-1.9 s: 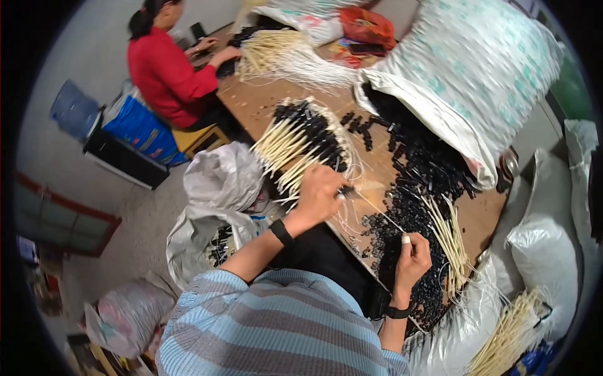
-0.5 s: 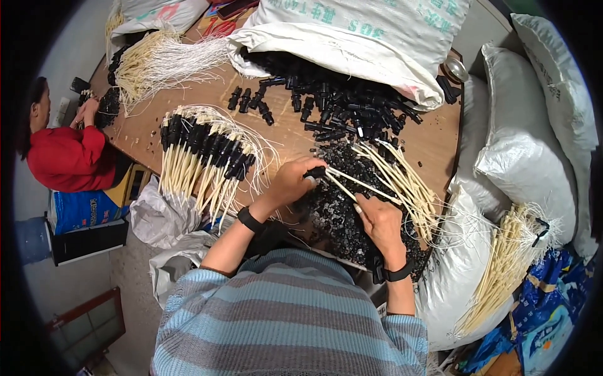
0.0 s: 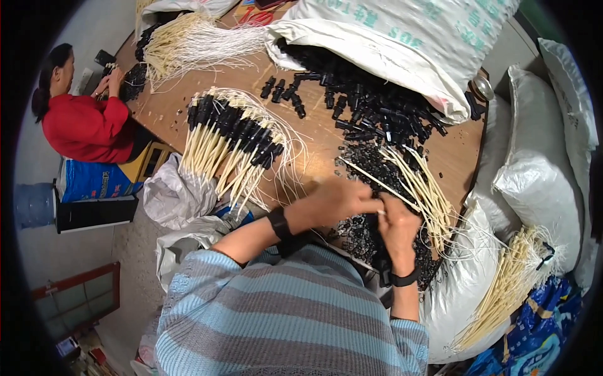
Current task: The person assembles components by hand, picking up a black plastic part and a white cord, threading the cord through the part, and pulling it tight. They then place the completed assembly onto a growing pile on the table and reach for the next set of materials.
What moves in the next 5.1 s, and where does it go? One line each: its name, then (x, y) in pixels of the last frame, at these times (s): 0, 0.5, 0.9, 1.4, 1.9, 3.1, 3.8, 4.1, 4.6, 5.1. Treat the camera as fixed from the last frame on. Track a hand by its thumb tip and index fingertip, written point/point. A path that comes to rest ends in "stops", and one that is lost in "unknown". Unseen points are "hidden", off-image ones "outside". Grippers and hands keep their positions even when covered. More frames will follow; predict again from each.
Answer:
cream sleeved cord: (379, 211) (367, 175) (362, 189) (362, 197) (298, 190) (326, 200) (301, 189) (300, 193) (294, 207) (282, 195)
black plastic connector: (343, 181) (345, 185) (344, 190) (347, 196) (351, 209) (353, 207) (347, 193) (347, 193) (358, 208) (355, 202)
left hand: (361, 203)/(369, 205) (345, 193)/(352, 185) (332, 192)/(348, 183) (333, 199)/(351, 189) (339, 207)/(358, 195) (324, 163)/(332, 155) (352, 197)/(358, 186) (352, 199)/(359, 184) (348, 212)/(364, 193) (339, 207)/(346, 198)
right hand: (383, 209)/(383, 195) (347, 210)/(355, 205) (368, 206)/(367, 197) (365, 211)/(363, 204) (357, 211)/(355, 203) (363, 205)/(359, 206) (355, 198)/(351, 198) (357, 197)/(355, 196) (377, 207)/(373, 199) (352, 206)/(357, 197)

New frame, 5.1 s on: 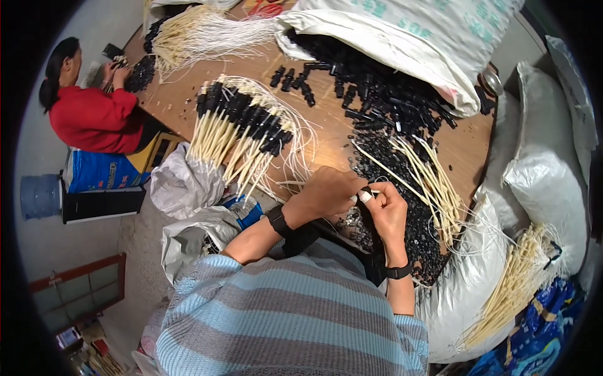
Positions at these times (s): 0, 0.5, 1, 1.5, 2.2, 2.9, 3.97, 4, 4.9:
cream sleeved cord: (390, 172) (390, 172) (401, 160) (386, 175) (376, 164) (373, 175) (302, 178) (302, 179) (341, 191)
black plastic connector: hidden hidden hidden (351, 144) (357, 173) (356, 177) (358, 194) (357, 195) (365, 197)
left hand: (349, 196)/(357, 188) (296, 138)/(299, 117) (359, 131)/(372, 123) (347, 148)/(359, 139) (360, 184)/(364, 179) (347, 182)/(359, 170) (350, 194)/(360, 186) (351, 194)/(360, 187) (338, 136)/(342, 128)
right hand: (363, 196)/(368, 187) (374, 192)/(383, 177) (414, 191)/(418, 186) (400, 204)/(401, 195) (361, 201)/(365, 194) (378, 199)/(377, 192) (367, 197)/(367, 192) (365, 197)/(366, 193) (377, 197)/(376, 195)

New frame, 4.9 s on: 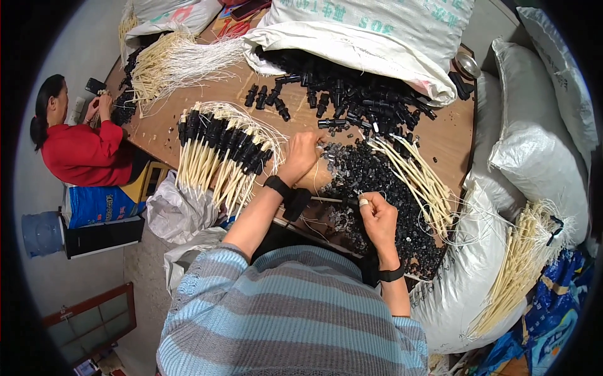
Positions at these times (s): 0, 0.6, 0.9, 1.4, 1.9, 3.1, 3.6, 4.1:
cream sleeved cord: (326, 199) (313, 201) (305, 202) (294, 181) (297, 175) hidden (264, 193) (264, 193)
black plastic connector: (351, 202) (351, 195) (351, 192) (341, 188) (344, 189) hidden (276, 164) (276, 164)
cream sleeved cord: hidden hidden hidden hidden hidden hidden (395, 170) (362, 186)
black plastic connector: hidden hidden hidden hidden hidden hidden (330, 136) (323, 161)
left hand: (317, 146)/(320, 137) (355, 201)/(370, 198) (346, 192)/(353, 188) (344, 190)/(349, 188) (344, 186)/(351, 180) (309, 161)/(314, 139) (330, 141)/(332, 133) (322, 166)/(330, 151)
right hand: (363, 201)/(361, 199) (360, 199)/(356, 193) (358, 196)/(359, 192) (356, 200)/(359, 194) (364, 199)/(365, 188) (354, 206)/(358, 193) (416, 200)/(420, 196) (381, 213)/(383, 209)

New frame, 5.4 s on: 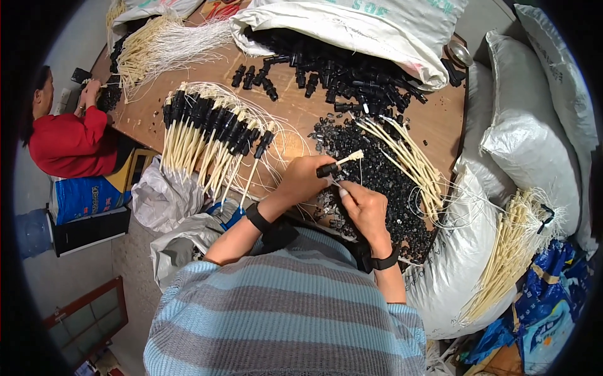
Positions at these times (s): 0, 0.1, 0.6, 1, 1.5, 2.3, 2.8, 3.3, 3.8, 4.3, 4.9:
cream sleeved cord: (348, 159) (344, 166) (273, 174) (273, 176) (313, 181) (312, 177) (300, 169) (287, 162) (284, 176) (270, 168) hidden
black plastic connector: (327, 169) (328, 171) (334, 178) (328, 175) (337, 184) (341, 181) (340, 176) (337, 170) (348, 185) (342, 182) hidden
left hand: (327, 178)/(333, 164) (320, 176)/(331, 162) (322, 182)/(338, 170) (325, 179)/(339, 167) (315, 144)/(317, 131) (301, 139)/(305, 130) (332, 161)/(342, 143) (337, 172)/(344, 159) (340, 184)/(353, 170) (328, 181)/(339, 175) (331, 129)/(342, 114)
right hand: (342, 189)/(342, 181) (352, 187)/(351, 181) (346, 185)/(344, 178) (343, 186)/(343, 180) (349, 184)/(346, 178) (350, 177)/(348, 181) (349, 175)/(346, 178) (349, 172)/(345, 171) (366, 177)/(362, 168) (342, 184)/(350, 183) (373, 172)/(378, 162)

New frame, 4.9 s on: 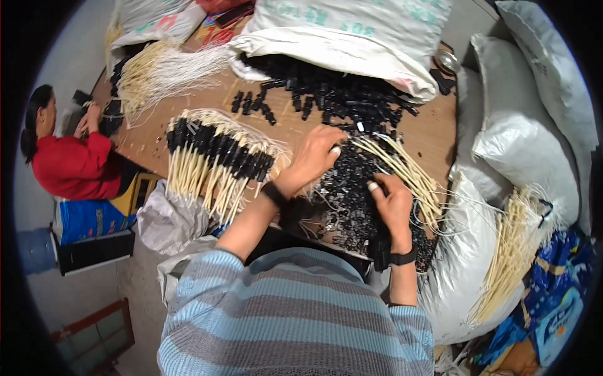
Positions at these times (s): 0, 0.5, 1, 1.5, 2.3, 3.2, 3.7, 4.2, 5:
cream sleeved cord: hidden (384, 168) (358, 194) (394, 238) (338, 168) (277, 193) (278, 189) (317, 197) (370, 198)
black plastic connector: hidden hidden (348, 178) (340, 191) (325, 177) (337, 196) (337, 199) (343, 201) (344, 193)
left hand: (331, 149)/(341, 134) (330, 143)/(343, 132) (348, 178)/(361, 166) (328, 196)/(346, 189) (322, 178)/(329, 176) (324, 199)/(340, 188) (331, 198)/(336, 195) (301, 149)/(306, 139) (339, 188)/(347, 181)
right hand: (372, 188)/(377, 179) (403, 186)/(406, 180) (367, 201)/(364, 190) (354, 207)/(354, 204) (328, 204)/(335, 194) (348, 199)/(346, 195) (345, 201)/(342, 192) (354, 198)/(350, 195) (350, 195)/(352, 191)

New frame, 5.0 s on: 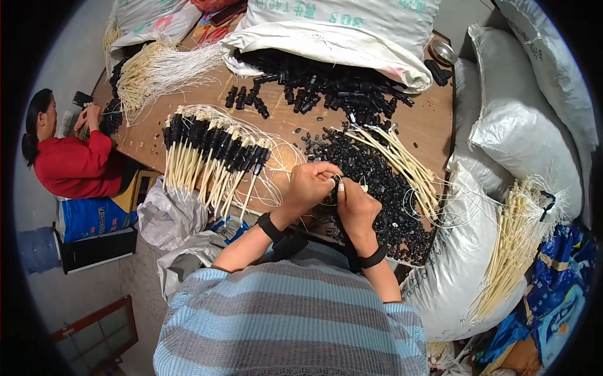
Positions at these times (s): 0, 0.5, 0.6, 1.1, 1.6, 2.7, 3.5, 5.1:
cream sleeved cord: (362, 188) (275, 185) (281, 182) (269, 180) hidden hidden hidden hidden
cream sleeved cord: hidden hidden hidden hidden hidden (356, 158) (351, 182) (262, 192)
black plastic connector: hidden hidden hidden hidden hidden (314, 140) (310, 158) (328, 193)
left hand: (330, 179)/(337, 171) (330, 176)/(338, 166) (337, 188)/(348, 174) (326, 190)/(328, 190) (286, 145)/(287, 123) (312, 150)/(322, 130) (309, 161)/(319, 153) (316, 193)/(330, 180)
right hand: (342, 185)/(343, 181) (353, 188)/(352, 179) (369, 185)/(364, 177) (338, 193)/(341, 185) (344, 189)/(347, 174) (378, 187)/(379, 183) (370, 202)/(372, 199) (339, 195)/(339, 190)

